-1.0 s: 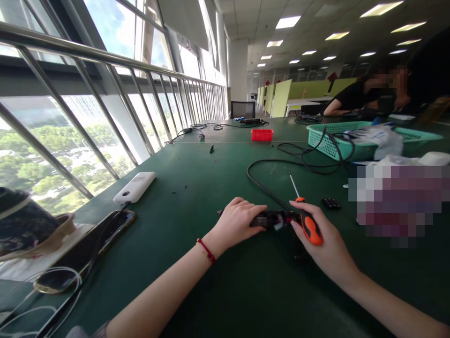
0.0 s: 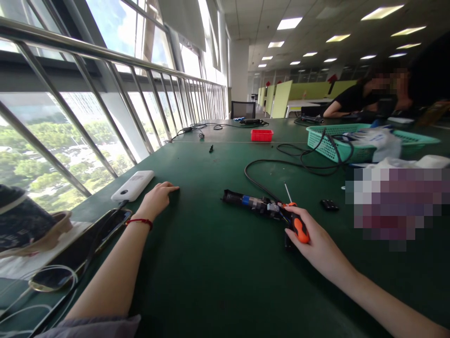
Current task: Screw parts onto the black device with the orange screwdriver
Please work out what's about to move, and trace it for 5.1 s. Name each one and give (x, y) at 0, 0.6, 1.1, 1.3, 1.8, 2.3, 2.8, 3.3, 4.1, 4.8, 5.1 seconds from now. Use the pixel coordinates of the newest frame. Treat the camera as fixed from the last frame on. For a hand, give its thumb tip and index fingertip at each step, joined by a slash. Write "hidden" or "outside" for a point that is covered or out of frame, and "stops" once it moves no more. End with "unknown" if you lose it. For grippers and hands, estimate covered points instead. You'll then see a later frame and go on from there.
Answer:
orange and black screwdriver: (297, 223) (298, 220) (294, 225) (291, 226) (291, 227) (291, 225) (292, 220) (291, 222) (291, 223) (320, 226) (318, 241)
black corded device: (258, 205) (257, 205) (251, 207) (249, 207) (250, 208) (252, 206) stops
left hand: (166, 195)/(179, 189) (216, 217)/(221, 220) (254, 236)/(254, 235) (253, 233)/(254, 233) (252, 212)/(258, 213) (254, 214)/(260, 212) (255, 226)/(261, 210) (257, 229)/(262, 228) (267, 213)/(269, 213) (256, 214)/(264, 199) (252, 212)/(248, 190)
right hand: (287, 231)/(285, 210) (289, 227)/(287, 209) (286, 235)/(279, 216) (285, 236)/(278, 216) (285, 235)/(277, 215) (284, 235)/(278, 215) (286, 230)/(279, 212) (285, 233)/(279, 213) (285, 233)/(278, 213) (317, 227)/(304, 219) (312, 241)/(302, 239)

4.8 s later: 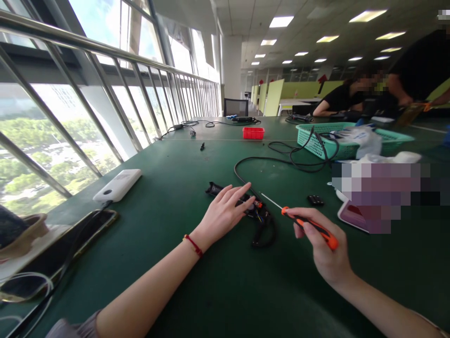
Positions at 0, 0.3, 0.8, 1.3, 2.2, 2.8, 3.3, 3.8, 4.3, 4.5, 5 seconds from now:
orange and black screwdriver: (304, 222) (301, 236) (297, 237) (301, 236) (291, 224) (293, 233) (295, 233) (301, 228) (300, 228) (298, 221) (297, 230)
left hand: (245, 212)/(253, 197) (241, 210)/(237, 189) (242, 210)/(238, 191) unknown
right hand: (301, 224)/(289, 215) (296, 237)/(287, 235) (292, 236)/(285, 236) (295, 235)/(287, 235) (294, 233)/(297, 220) (301, 240)/(300, 227) (300, 238)/(300, 230) (309, 230)/(305, 222) (307, 231)/(303, 224) (311, 233)/(313, 216) (306, 236)/(307, 227)

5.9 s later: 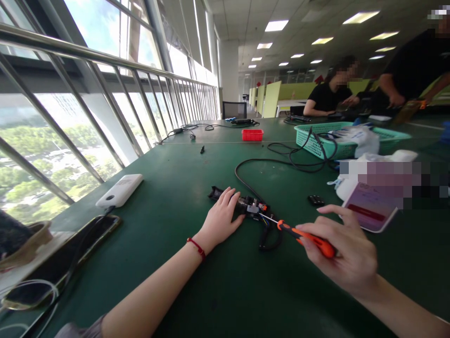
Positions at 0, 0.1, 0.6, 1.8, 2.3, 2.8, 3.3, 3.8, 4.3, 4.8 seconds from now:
orange and black screwdriver: (302, 236) (301, 234) (295, 227) (300, 240) (293, 228) (300, 238) (298, 233) (297, 238) (298, 237) (295, 231)
right hand: (302, 235)/(302, 230) (303, 235)/(304, 228) (301, 237)/(304, 230) (295, 241)/(296, 234) (298, 239)/(302, 227) (297, 240)/(296, 230) (299, 238)/(299, 228) (297, 240)/(296, 231) (295, 242)/(292, 232) (299, 239)/(302, 223)

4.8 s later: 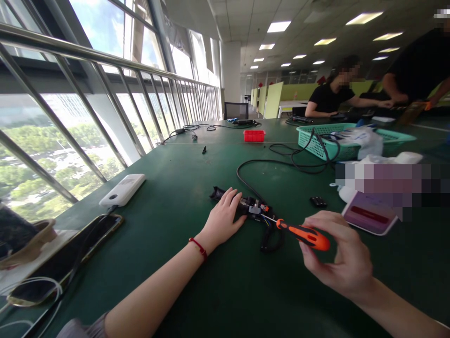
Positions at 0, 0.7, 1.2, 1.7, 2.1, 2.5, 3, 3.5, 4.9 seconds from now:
orange and black screwdriver: (298, 232) (298, 231) (300, 243) (299, 232) (298, 233) (293, 243) (274, 275) (274, 272) (294, 221)
black corded device: (246, 205) (246, 205) (246, 206) (246, 205) (246, 205) (244, 206) (208, 202) (151, 188) (249, 215)
left hand: (245, 215)/(243, 195) (245, 216)/(244, 196) (245, 215)/(243, 195) (245, 216)/(244, 195) (246, 211)/(244, 194) (244, 210)/(243, 196) (207, 208)/(199, 207) (158, 194)/(140, 196) (247, 225)/(244, 211)
right hand: (302, 241)/(306, 224) (301, 241)/(305, 227) (295, 243)/(294, 231) (301, 241)/(304, 228) (300, 242)/(302, 226) (292, 251)/(285, 236) (276, 293)/(266, 287) (275, 291)/(262, 281) (282, 228)/(279, 210)

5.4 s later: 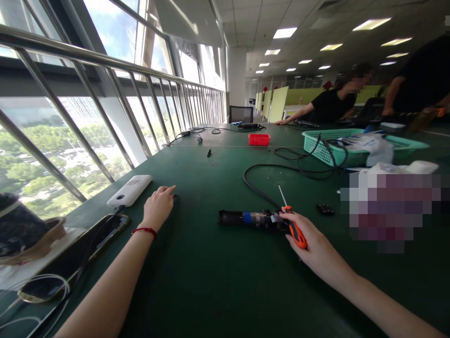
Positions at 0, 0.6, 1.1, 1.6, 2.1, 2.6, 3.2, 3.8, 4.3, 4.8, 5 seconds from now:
orange and black screwdriver: (294, 228) (297, 224) (294, 228) (295, 231) (289, 237) (289, 237) (290, 237) (286, 239) stops
left hand: (175, 193)/(178, 186) (175, 198)/(174, 200) (218, 196)/(221, 195) (250, 221)/(256, 220) (250, 221)/(258, 220) (255, 229)/(261, 226) (252, 233)/(257, 229) (257, 230)/(258, 226) (263, 234)/(259, 236) stops
right hand: (288, 238)/(280, 218) (289, 232)/(284, 215) (284, 235)/(284, 220) (283, 237)/(283, 223) (282, 246)/(276, 230) (283, 247)/(276, 230) (284, 247)/(276, 231) (283, 248)/(273, 232) stops

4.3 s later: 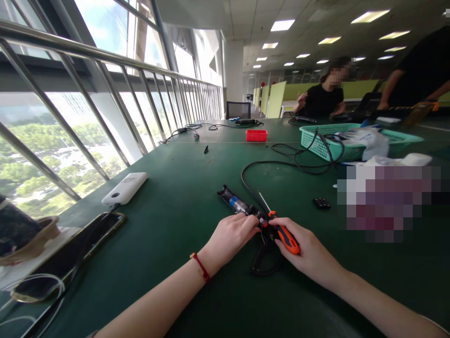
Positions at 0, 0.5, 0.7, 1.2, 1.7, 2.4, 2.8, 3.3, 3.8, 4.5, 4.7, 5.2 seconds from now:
orange and black screwdriver: (283, 234) (283, 234) (283, 233) (282, 233) (300, 230) (319, 249) (317, 246) (288, 228) (293, 225) (300, 233) (300, 227) (295, 233)
left hand: (259, 229)/(255, 230) (260, 227)/(254, 231) (258, 228)/(255, 231) (255, 230)/(260, 228) (252, 230)/(265, 217) (253, 235)/(269, 222) (253, 235)/(269, 223) (252, 236)/(269, 224) (253, 237)/(269, 224) (255, 242)/(269, 224) stops
right hand: (278, 242)/(269, 226) (278, 242)/(269, 227) (278, 241)/(269, 227) (278, 242)/(269, 227) (292, 237)/(282, 224) (316, 247)/(312, 250) (312, 249)/(308, 249) (295, 235)/(284, 228) (300, 230)/(291, 216) (303, 231)/(296, 225) (304, 225)/(294, 216) (299, 228)/(287, 220)

